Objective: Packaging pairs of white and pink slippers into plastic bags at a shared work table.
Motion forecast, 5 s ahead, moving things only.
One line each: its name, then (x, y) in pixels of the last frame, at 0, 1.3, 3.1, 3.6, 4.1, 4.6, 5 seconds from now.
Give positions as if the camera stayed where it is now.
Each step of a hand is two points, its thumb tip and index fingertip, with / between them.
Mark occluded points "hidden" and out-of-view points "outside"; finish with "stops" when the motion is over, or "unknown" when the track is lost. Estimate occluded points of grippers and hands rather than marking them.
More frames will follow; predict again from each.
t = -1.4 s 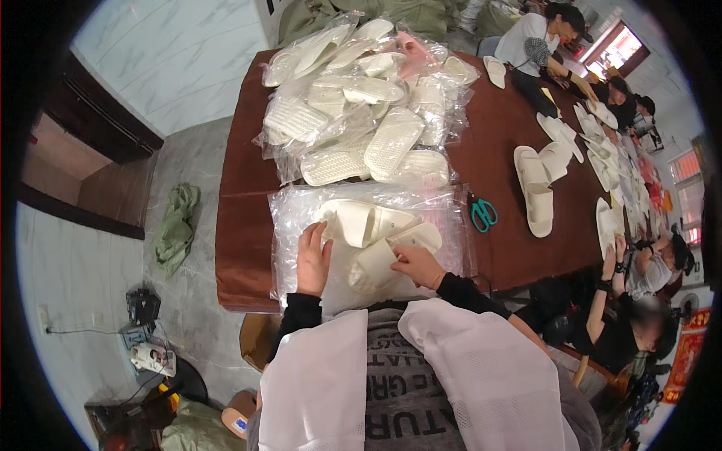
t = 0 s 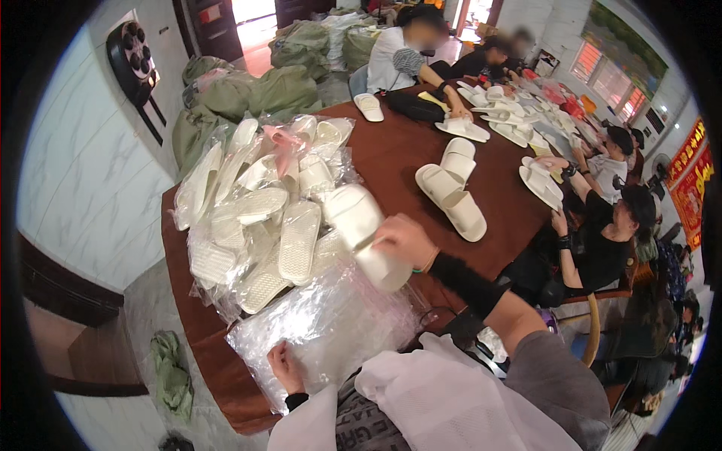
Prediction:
white slipper: (364, 235) (390, 120) stops
white slipper: (299, 240) (371, 162) (318, 338) (312, 328) (313, 317) stops
white slipper: (329, 254) (392, 217) (343, 363) (342, 356) stops
clear plastic bag: (312, 242) (394, 190) (340, 330) (334, 329) (330, 327) stops
left hand: (287, 351)/(284, 343) (289, 350)/(284, 339) (275, 353)/(276, 349) (268, 345)/(270, 343) (271, 347)/(271, 343) (278, 351)/(265, 341) (301, 364)/(284, 348)
right hand: (377, 248)/(378, 241) (430, 166)/(426, 153) (402, 272)/(398, 267) (401, 318)/(399, 314) (358, 312)/(350, 303) (353, 308)/(349, 303) (354, 304)/(359, 296)

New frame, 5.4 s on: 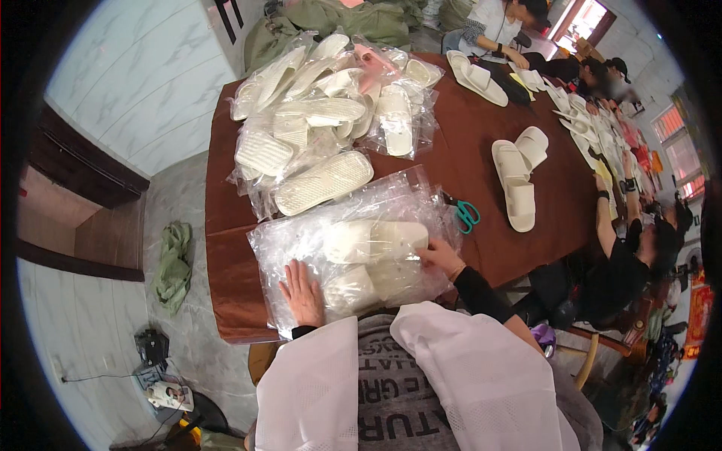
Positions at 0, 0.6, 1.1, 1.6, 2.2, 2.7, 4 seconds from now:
white slipper: (375, 241) (355, 254) (340, 251) (342, 239) (355, 235) (327, 254) (363, 222)
white slipper: (370, 284) (371, 291) (357, 286) (360, 278) (365, 275) (354, 289) (363, 264)
right hand: (417, 247)/(419, 247) (403, 266)/(400, 266) (400, 259)/(392, 260) (406, 253)/(399, 255) (415, 251)/(407, 252) (381, 259)/(378, 261) (405, 244)/(399, 242)

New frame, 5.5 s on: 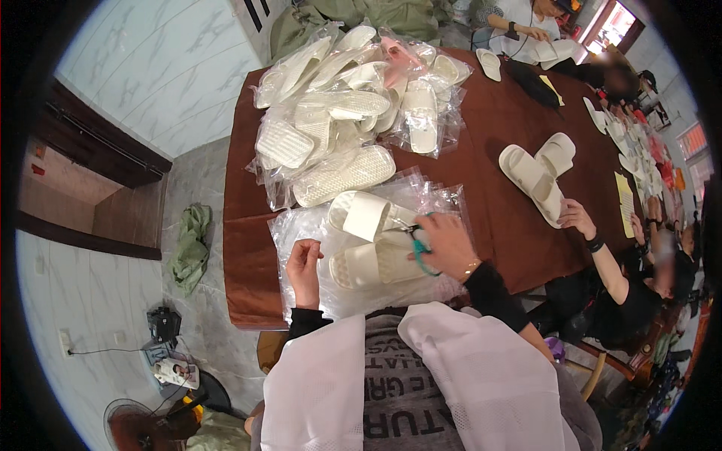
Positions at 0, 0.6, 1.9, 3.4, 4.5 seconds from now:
teal-handled scissors: (420, 242) (370, 249) (463, 219) stops
white slipper: (376, 264) (376, 264) (371, 296) (584, 120) hidden
white slipper: (344, 176) (344, 176) (344, 176) (344, 176) (473, 140)
clear plastic bag: (337, 174) (337, 174) (337, 174) (337, 174) (467, 168)
left hand: (318, 244)/(319, 247) (311, 251)/(313, 251) (325, 243)/(328, 227) (317, 268)/(303, 249) (322, 265)/(307, 246)
right hand: (420, 248)/(421, 221) (377, 249)/(372, 231) (386, 279)/(380, 282) (438, 165)/(428, 155) (534, 167)/(529, 163)

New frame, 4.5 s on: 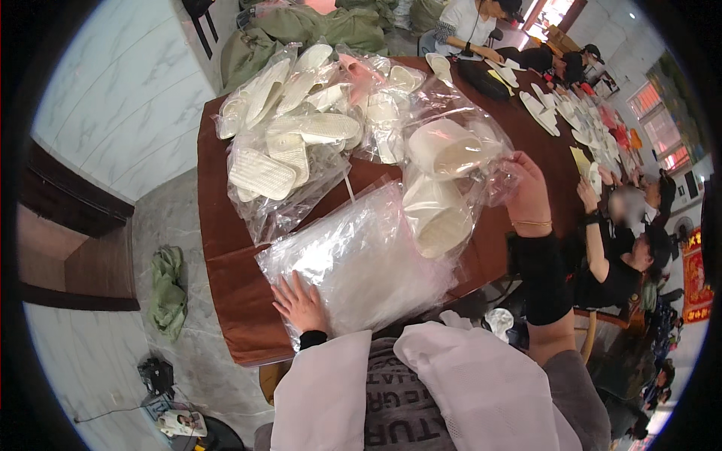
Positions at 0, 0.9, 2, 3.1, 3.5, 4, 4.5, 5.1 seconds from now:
white slipper: (453, 149) (433, 228) (456, 269) (349, 280) (334, 268) (337, 264) (350, 242) (343, 252)
white slipper: (435, 214) (395, 268) (397, 283) (392, 295) (377, 282) (380, 276) (394, 256) (381, 271)
clear plastic bag: (453, 175) (422, 251) (423, 270) (371, 281) (360, 272) (362, 271) (360, 266) (356, 268)
left hand: (311, 288)/(293, 273) (310, 287)/(291, 271) (310, 287)/(293, 270) (306, 300)/(297, 273) (305, 295)/(294, 273) (293, 283)/(288, 280) (281, 297)/(282, 294) (310, 295)/(292, 275)
right hand: (503, 161)/(498, 158) (456, 201)/(457, 198) (452, 248)/(438, 245) (383, 289)/(367, 275) (363, 287)/(357, 284) (353, 291)/(349, 286) (367, 279)/(362, 276) (355, 274)/(362, 270)

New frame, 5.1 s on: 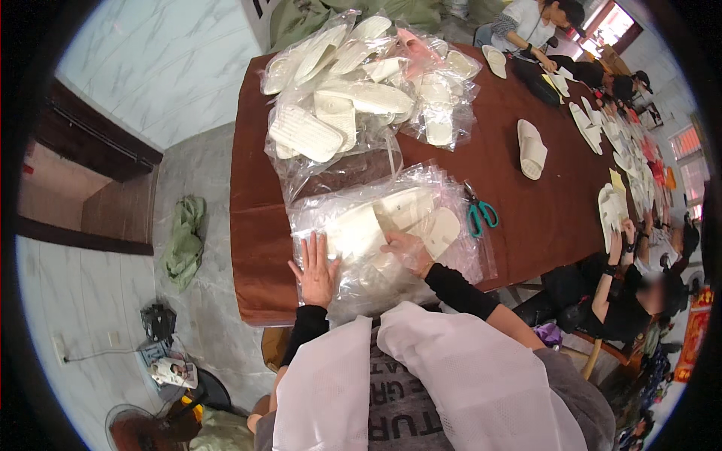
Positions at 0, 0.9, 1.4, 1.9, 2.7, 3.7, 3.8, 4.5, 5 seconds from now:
teal-handled scissors: (479, 212) (479, 212) (479, 212) (477, 212) (420, 258) (494, 212) stops
white slipper: (378, 223) (390, 214) (381, 218) stops
white slipper: (412, 250) (413, 255) (413, 255) (413, 255) (413, 255) (413, 255) (413, 255) (412, 255) (443, 204)
left hand: (335, 261)/(321, 238) (335, 262)/(318, 236) (344, 248)/(347, 237) (367, 243)/(372, 237) (347, 268)/(345, 264) (287, 361)/(286, 361) (288, 360)/(286, 359) (354, 262)/(336, 238) (354, 262)/(332, 241)
right hand: (385, 248)/(392, 246) (387, 242)/(391, 235) (415, 235)/(411, 232) (475, 220)/(480, 201) (421, 269)/(409, 242) (463, 211)/(462, 201) (456, 213)/(453, 204) (404, 264)/(413, 252) (460, 220)/(461, 216)

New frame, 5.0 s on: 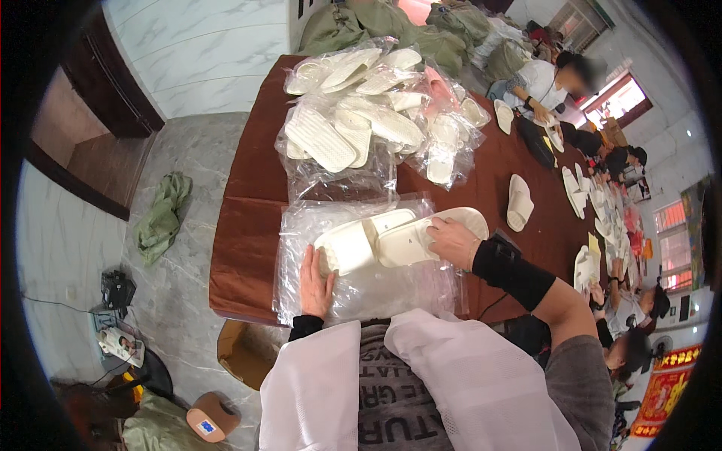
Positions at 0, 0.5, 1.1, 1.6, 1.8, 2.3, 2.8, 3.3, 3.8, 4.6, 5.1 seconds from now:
white slipper: (355, 242) (360, 252) (508, 203) (572, 252) stops
bagged pair of white slippers: (443, 149) (443, 149) (443, 149) (443, 152) (456, 143) (479, 198) (355, 271) (358, 267) (378, 262) (377, 251) (364, 261)
left hand: (333, 276)/(316, 251) (328, 278)/(314, 249) (323, 286)/(326, 268) (325, 302)/(321, 277) (328, 305)/(320, 278) (331, 296)/(318, 267) (308, 302)/(307, 280) (292, 302)/(284, 288) (295, 308)/(293, 293) (293, 264)/(292, 257) (292, 264)/(291, 262)
right hand: (442, 255)/(444, 250) (384, 261)/(382, 255) (520, 219)/(523, 214) (434, 174)/(443, 178) (467, 167)/(468, 166) (535, 205)/(532, 195) (390, 236)/(390, 232) (415, 260)/(414, 257) (457, 276)/(456, 270) (446, 244)/(453, 226) (422, 294)/(421, 282)

